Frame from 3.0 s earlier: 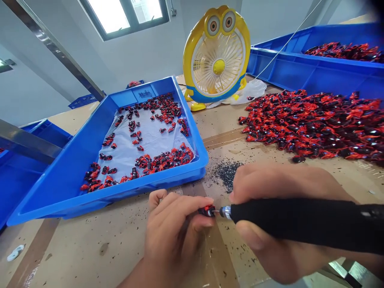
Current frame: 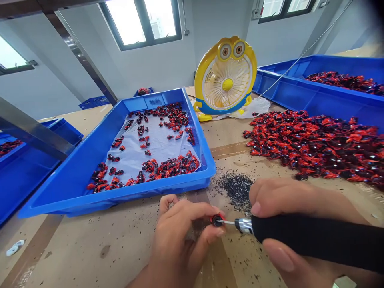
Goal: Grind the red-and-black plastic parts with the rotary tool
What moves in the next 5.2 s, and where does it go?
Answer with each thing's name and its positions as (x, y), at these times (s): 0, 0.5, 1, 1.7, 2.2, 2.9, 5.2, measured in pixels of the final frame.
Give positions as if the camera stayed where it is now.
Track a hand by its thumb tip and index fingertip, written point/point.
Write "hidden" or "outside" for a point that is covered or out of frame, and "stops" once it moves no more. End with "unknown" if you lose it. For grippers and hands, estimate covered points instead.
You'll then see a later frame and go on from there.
black rotary tool: (315, 236) (311, 247) (310, 247) (311, 248) (312, 248) (307, 246) (339, 245)
left hand: (218, 220)/(219, 217) (218, 222)/(220, 220) (218, 220)/(219, 218) (217, 220)/(218, 218) (216, 220)/(218, 217) (215, 217)/(218, 215) (223, 228)/(216, 217)
right hand: (256, 244)/(257, 221) (248, 247)/(255, 230) (246, 249)/(253, 230) (246, 247)/(254, 232) (244, 239)/(254, 231) (244, 238)/(259, 232) outside/(276, 225)

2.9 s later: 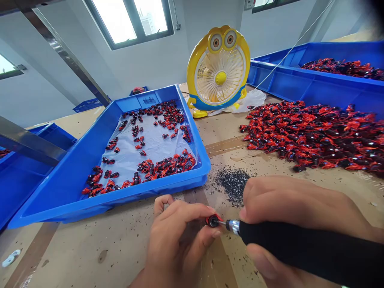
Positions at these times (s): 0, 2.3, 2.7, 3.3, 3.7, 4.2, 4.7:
black rotary tool: (303, 245) (335, 245) (323, 236) (316, 232) (313, 235) (305, 242) (304, 235)
left hand: (211, 216)/(213, 214) (219, 227)/(211, 216) (223, 230)/(214, 219) (225, 235)/(214, 218) (223, 231)/(213, 216) (218, 223)/(212, 214) (215, 224)/(212, 215)
right hand: (238, 238)/(252, 232) outside/(269, 224) (246, 246)/(257, 220) (249, 236)/(255, 216) (249, 238)/(256, 219) (240, 236)/(255, 228) (240, 228)/(252, 221)

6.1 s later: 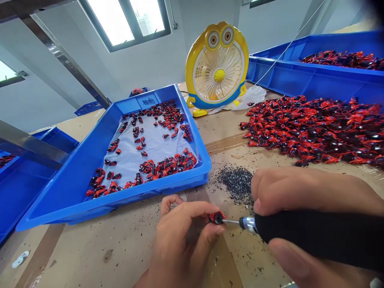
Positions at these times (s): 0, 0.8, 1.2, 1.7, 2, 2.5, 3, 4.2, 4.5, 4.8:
black rotary tool: (316, 234) (305, 241) (309, 238) (304, 236) (306, 232) (322, 202) (336, 190) (288, 182) (261, 178) (263, 188)
red-and-black plastic part: (217, 218) (217, 219) (218, 220) (218, 221) (217, 219) (211, 213) (212, 219) hidden hidden hidden
left hand: (215, 219)/(217, 214) (213, 221)/(217, 217) (211, 220)/(218, 216) (213, 221)/(219, 218) (211, 220)/(217, 215) (207, 214)/(211, 210) (211, 216)/(208, 214) unknown
right hand: (259, 230)/(264, 221) (245, 232)/(251, 231) (226, 255)/(244, 232) (242, 230)/(258, 232) (236, 230)/(249, 216) (253, 208)/(260, 205) (266, 194)/(270, 187) (251, 211)/(241, 187) (229, 196)/(220, 180) (234, 213)/(222, 193)

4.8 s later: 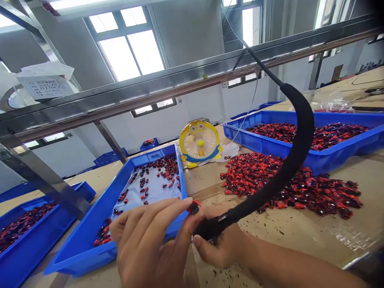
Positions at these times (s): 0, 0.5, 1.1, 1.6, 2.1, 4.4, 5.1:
black rotary tool: (213, 227) (195, 241) (213, 246) (219, 242) (218, 236) (219, 246) (210, 254)
red-and-black plastic part: (193, 208) (220, 170) hidden hidden hidden hidden hidden
red-and-black plastic part: hidden hidden hidden hidden (163, 199) (184, 253) (188, 254)
left hand: (186, 206)/(192, 204) (223, 172)/(219, 173) (177, 180)/(175, 175) (173, 205)/(172, 201) (165, 200)/(165, 194) (191, 254)/(187, 247) (192, 254)/(191, 250)
right hand: (191, 242)/(192, 232) (177, 264)/(186, 246) (193, 259)/(196, 245) (200, 251)/(200, 248) (186, 262)/(192, 235) (197, 277)/(201, 245) (181, 284)/(190, 250)

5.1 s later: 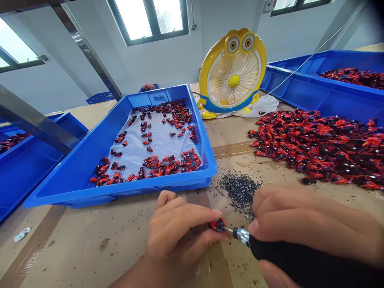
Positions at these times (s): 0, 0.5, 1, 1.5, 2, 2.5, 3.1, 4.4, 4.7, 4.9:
black rotary tool: (309, 266) (300, 272) (308, 270) (300, 264) (318, 257) (333, 251) (338, 251) hidden (295, 250) (301, 250)
left hand: (228, 228)/(220, 219) (233, 234)/(223, 222) (229, 225)/(224, 224) (229, 228)/(223, 223) (228, 225)/(225, 218) (224, 228)/(218, 215) (220, 220)/(212, 212) (230, 216)/(223, 220) (232, 219)/(223, 223) (230, 218)/(221, 218)
right hand: outside/(242, 237) (241, 256)/(256, 245) (261, 268)/(277, 267) (273, 246)/(255, 242) unknown

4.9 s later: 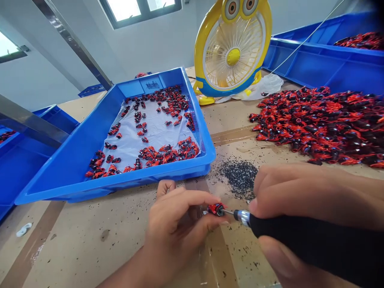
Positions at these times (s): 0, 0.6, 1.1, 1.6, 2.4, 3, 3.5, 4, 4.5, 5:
black rotary tool: (313, 240) (309, 230) (310, 221) (330, 218) (332, 230) (311, 229) (317, 220) (316, 223) (322, 227) (313, 231)
red-and-black plastic part: (217, 209) (215, 207) (215, 206) (214, 204) (215, 207) (212, 202) (214, 204) (217, 206) (219, 212) (218, 210)
left hand: (230, 206)/(220, 206) (224, 202)/(218, 203) (218, 198)/(218, 201) (222, 202)/(217, 201) (227, 202)/(219, 203) (220, 201)/(216, 198) (221, 200)/(218, 200) (223, 200)/(220, 201) (225, 204)/(223, 207) (218, 203)/(220, 207)
right hand: (220, 265)/(238, 220) (242, 216)/(253, 218) (239, 213)/(245, 203) (221, 218)/(239, 199) (250, 227)/(260, 214) (243, 227)/(253, 215) (245, 218)/(261, 212) (242, 215)/(259, 209) (227, 239)/(247, 200) (245, 221)/(257, 218)

